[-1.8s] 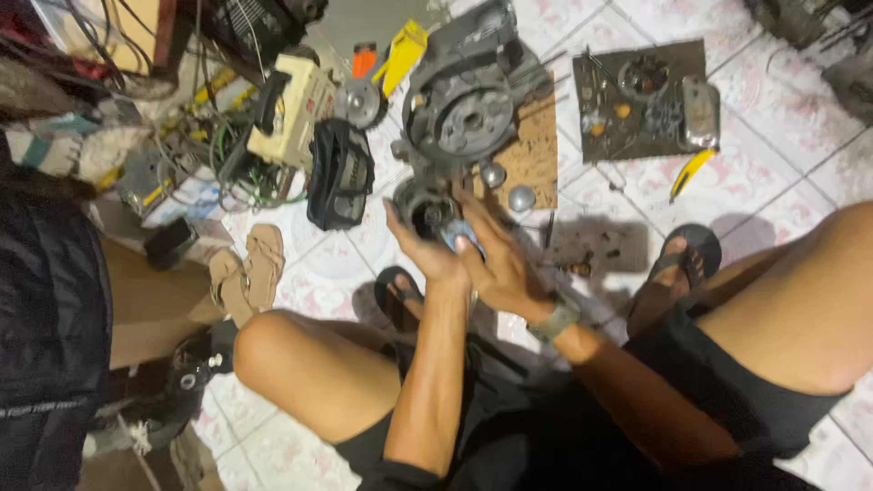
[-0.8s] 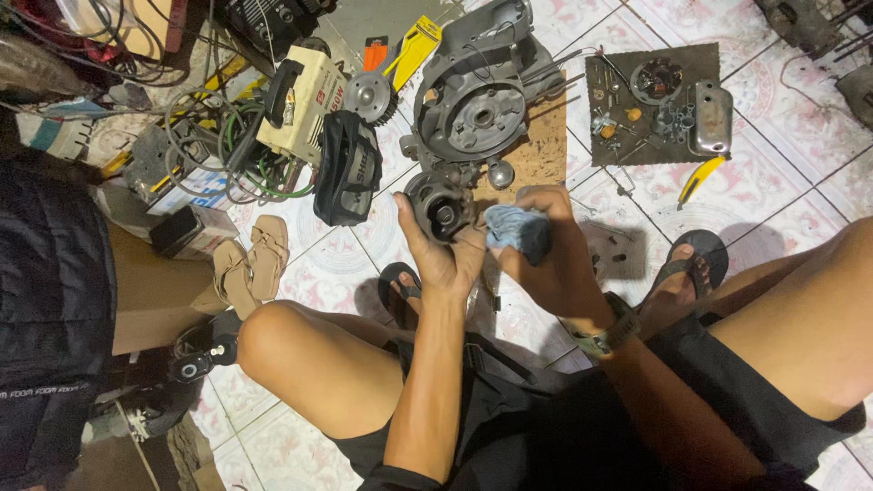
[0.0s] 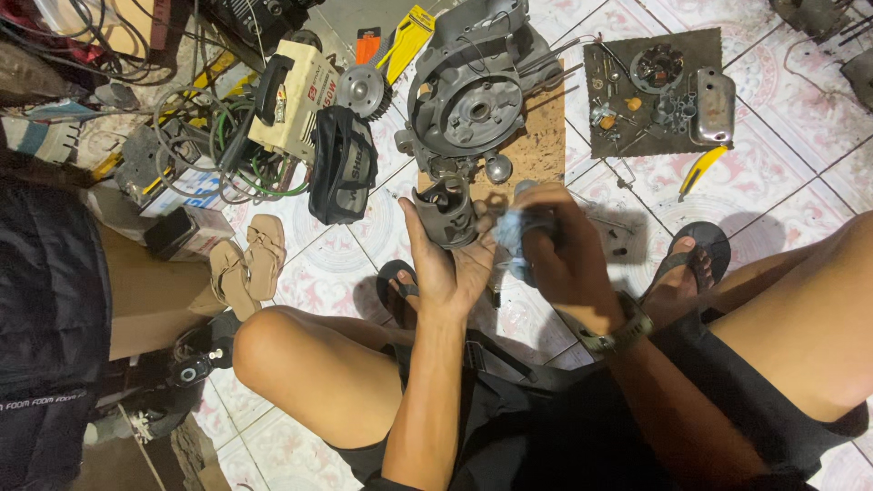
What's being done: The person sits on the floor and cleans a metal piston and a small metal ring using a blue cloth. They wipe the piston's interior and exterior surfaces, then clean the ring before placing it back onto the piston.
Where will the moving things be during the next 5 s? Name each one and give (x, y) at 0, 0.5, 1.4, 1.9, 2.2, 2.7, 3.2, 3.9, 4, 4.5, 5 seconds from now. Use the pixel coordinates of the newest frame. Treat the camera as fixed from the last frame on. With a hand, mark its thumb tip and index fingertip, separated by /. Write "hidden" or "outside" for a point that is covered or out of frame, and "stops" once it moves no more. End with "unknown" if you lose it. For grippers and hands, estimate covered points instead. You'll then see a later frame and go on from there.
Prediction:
grey metal piston with ported skirt: (447, 214) (465, 219) (422, 217) (512, 230) (525, 233) (514, 211) (500, 170) (488, 149) (478, 154) (463, 144) (476, 128)
blue cloth: (520, 235) (547, 232) (702, 171) (670, 218) (650, 209) (611, 191) (583, 158) (584, 120) (569, 103) (519, 118) (561, 92)
steel piston pin: (621, 252) (621, 252) (621, 252) (621, 252) (608, 228) (587, 190) (549, 144) (535, 115) (520, 121) (496, 96) (514, 89)
left hand: (398, 198)/(462, 194) (413, 200)/(461, 195) (388, 210)/(409, 192) (524, 217)/(498, 211) (549, 226)/(516, 217) (527, 214)/(515, 192) (545, 174)/(532, 133) (520, 136)/(514, 112) (515, 142)/(506, 116) (494, 128)/(498, 118) (514, 117)/(508, 86)
right hand: (532, 224)/(515, 211) (550, 238)/(521, 211) (734, 155)/(718, 149) (650, 219)/(658, 219) (630, 251)/(632, 241) (600, 189)/(600, 182) (566, 135)/(557, 119) (569, 114)/(574, 89) (582, 104)/(576, 59) (527, 146)/(491, 71) (536, 86)/(534, 106)

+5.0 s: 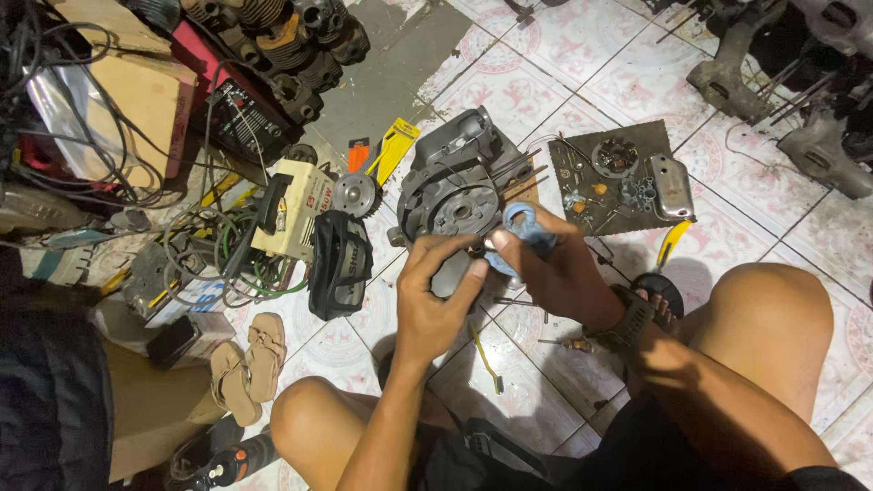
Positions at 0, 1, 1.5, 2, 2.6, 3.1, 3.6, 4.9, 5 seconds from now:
grey metal piston with ported skirt: (452, 274) (438, 274) (459, 277) (459, 275) (479, 286) (475, 282) (478, 285) (448, 248) (452, 250)
blue cloth: (521, 235) (493, 264) (503, 274) (503, 267) (517, 251) (545, 250) (519, 265) (510, 280) (510, 278)
steel piston pin: (479, 248) hidden hidden hidden (500, 263) (491, 258) (490, 255) (487, 263) (488, 262)
left hand: (482, 264)/(475, 237) (484, 270)/(455, 245) (504, 276)/(479, 248) (487, 260)/(472, 244) (501, 268)/(492, 256) (466, 253)/(470, 249) (462, 254)/(468, 247) (405, 237)/(432, 235) (413, 236)/(432, 237)
right hand: (499, 232)/(500, 246) (499, 265)/(473, 234) (514, 250)/(491, 270) (495, 269)/(475, 240) (516, 248)/(524, 262) (543, 246)/(515, 218) (506, 264)/(485, 243) (500, 278)/(492, 260) (501, 277)/(496, 259)

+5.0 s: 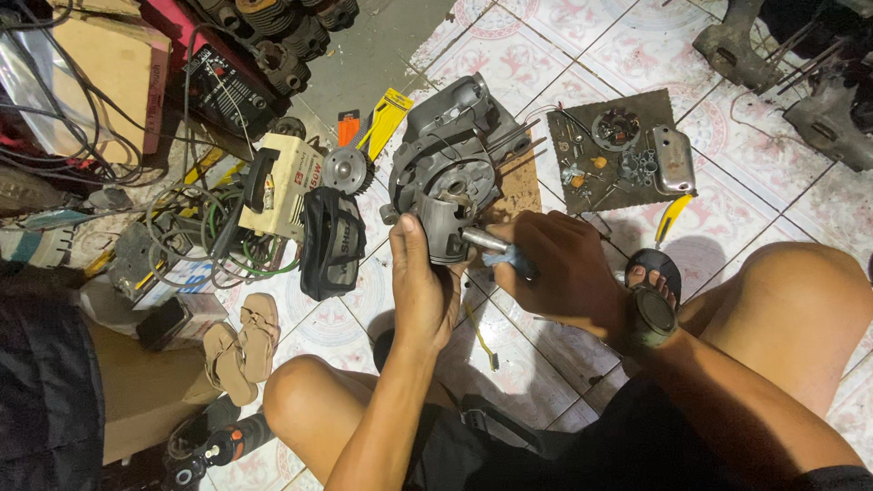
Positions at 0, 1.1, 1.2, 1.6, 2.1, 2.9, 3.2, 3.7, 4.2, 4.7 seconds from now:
grey metal piston with ported skirt: (445, 228) (442, 230) (451, 231) (463, 254) (470, 253) (475, 242) (472, 241) stops
blue cloth: (506, 258) (514, 251) (522, 251) (536, 254) (535, 253) (531, 251) (534, 249) (531, 262) stops
steel piston pin: (483, 240) (493, 237) (501, 236) (510, 243) (480, 247) (477, 240) (472, 240) stops
left hand: (402, 213)/(423, 214) (430, 249)/(407, 223) (460, 273)/(407, 215) (483, 293)/(447, 216) (484, 280)/(454, 218) (491, 277)/(446, 220) (483, 278)/(440, 217) (485, 273)/(432, 220) (485, 270)/(431, 231) (497, 274)/(458, 247)
right hand: (497, 256)/(491, 237) (514, 249)/(514, 240) (513, 244)/(515, 234) (518, 246)/(507, 235) (521, 250)/(513, 246) (526, 235)/(513, 247) (519, 246)/(512, 254) (512, 255)/(502, 232) (506, 260)/(494, 227) (501, 262)/(496, 228)

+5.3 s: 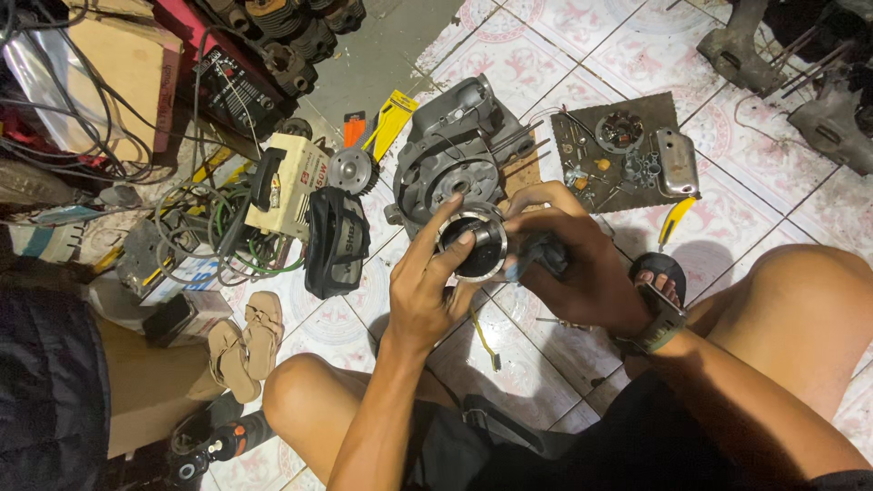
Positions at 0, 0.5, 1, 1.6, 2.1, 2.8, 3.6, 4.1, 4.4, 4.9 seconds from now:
grey metal piston with ported skirt: (475, 243) (468, 242) (472, 245) (477, 247) (476, 250) (474, 249) (486, 267) (493, 286) stops
blue cloth: (537, 255) (533, 249) (528, 257) (531, 263) (533, 272) (545, 241) (549, 248) (534, 254) (526, 253) (521, 258)
left hand: (496, 267)/(478, 236) (483, 267)/(468, 234) (486, 274)/(458, 235) (484, 273)/(471, 242) (486, 303)/(424, 202) (488, 283)/(448, 198) (449, 262)/(452, 200) (461, 253)/(490, 227) (466, 253)/(483, 229) (469, 251)/(490, 239)
right hand: (504, 260)/(500, 227) (493, 260)/(503, 193) (497, 263)/(496, 196) (494, 273)/(504, 215) (497, 265)/(506, 224) (554, 250)/(559, 225) (527, 252)/(533, 232) (503, 261)/(498, 251) (512, 256)/(504, 232) (495, 258)/(503, 248)

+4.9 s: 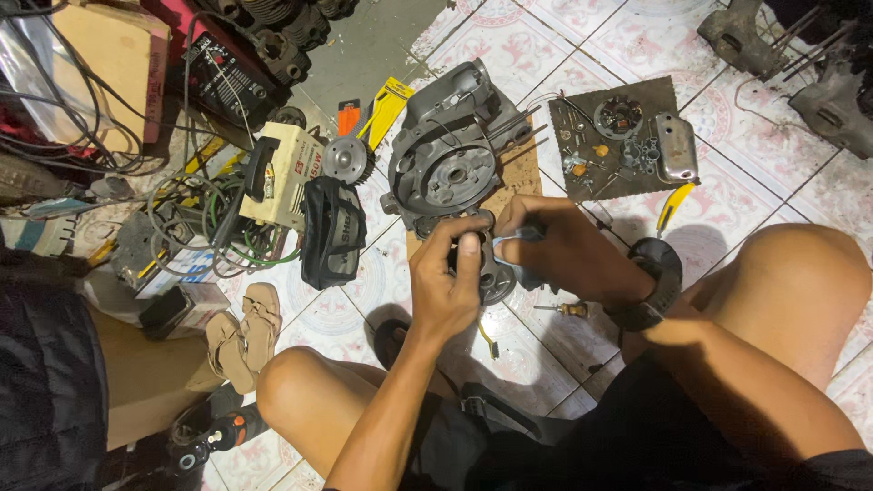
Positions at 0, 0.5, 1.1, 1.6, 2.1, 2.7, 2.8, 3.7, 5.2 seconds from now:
grey metal piston with ported skirt: (491, 277) (496, 284) (476, 271) (478, 281) (467, 306) (465, 323) (464, 324) (453, 289) (406, 239)
blue cloth: (518, 241) (521, 246) (547, 225) (530, 256) (533, 288) hidden hidden hidden (512, 222)
left hand: (465, 234)/(487, 222) (464, 231)/(491, 246) (442, 217)/(498, 228) (450, 217)/(502, 234) (426, 239)/(490, 260) (432, 270)/(491, 285) (433, 273)/(491, 285) (402, 237)/(460, 231) (348, 225)/(402, 208)
right hand: (492, 242)/(500, 232) (503, 249)/(516, 246) (527, 216)/(526, 206) (507, 248)/(507, 250) (501, 281)/(474, 285) (494, 316)/(484, 297) (489, 315)/(482, 302) (474, 318)/(470, 289) (506, 221)/(496, 186)

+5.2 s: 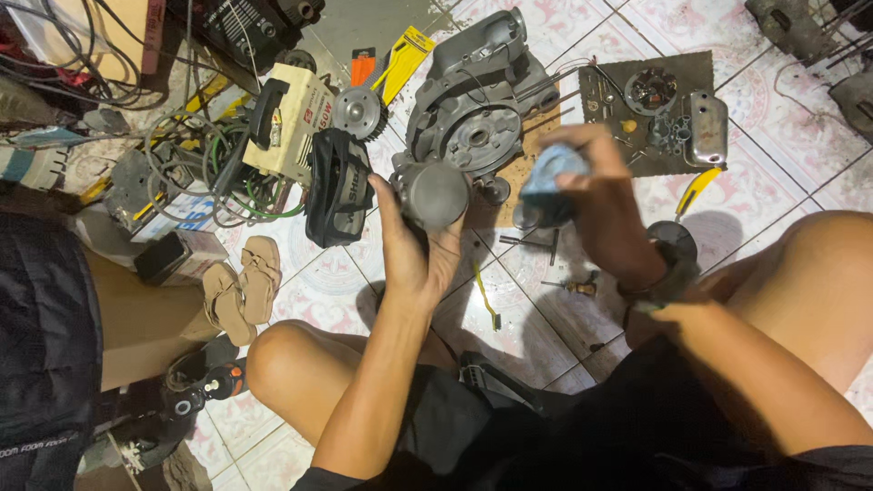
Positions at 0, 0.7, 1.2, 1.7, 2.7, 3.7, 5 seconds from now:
grey metal piston with ported skirt: (432, 195) (486, 161) (502, 163) (514, 267) stops
blue cloth: (551, 184) (488, 225) (425, 208) (392, 257) (399, 277) (378, 281) (332, 242)
left hand: (371, 175)/(429, 162) (424, 203)/(476, 173) (405, 215)/(425, 203) (371, 213)/(397, 223) (354, 250)/(407, 215) (340, 250)/(369, 228) (275, 214)/(327, 221)
right hand: (545, 183)/(537, 143) (508, 171)/(503, 135) (503, 170)/(511, 146) (511, 279)/(515, 254) (399, 275)/(380, 257) (384, 289)/(352, 264) (498, 226)/(507, 195)

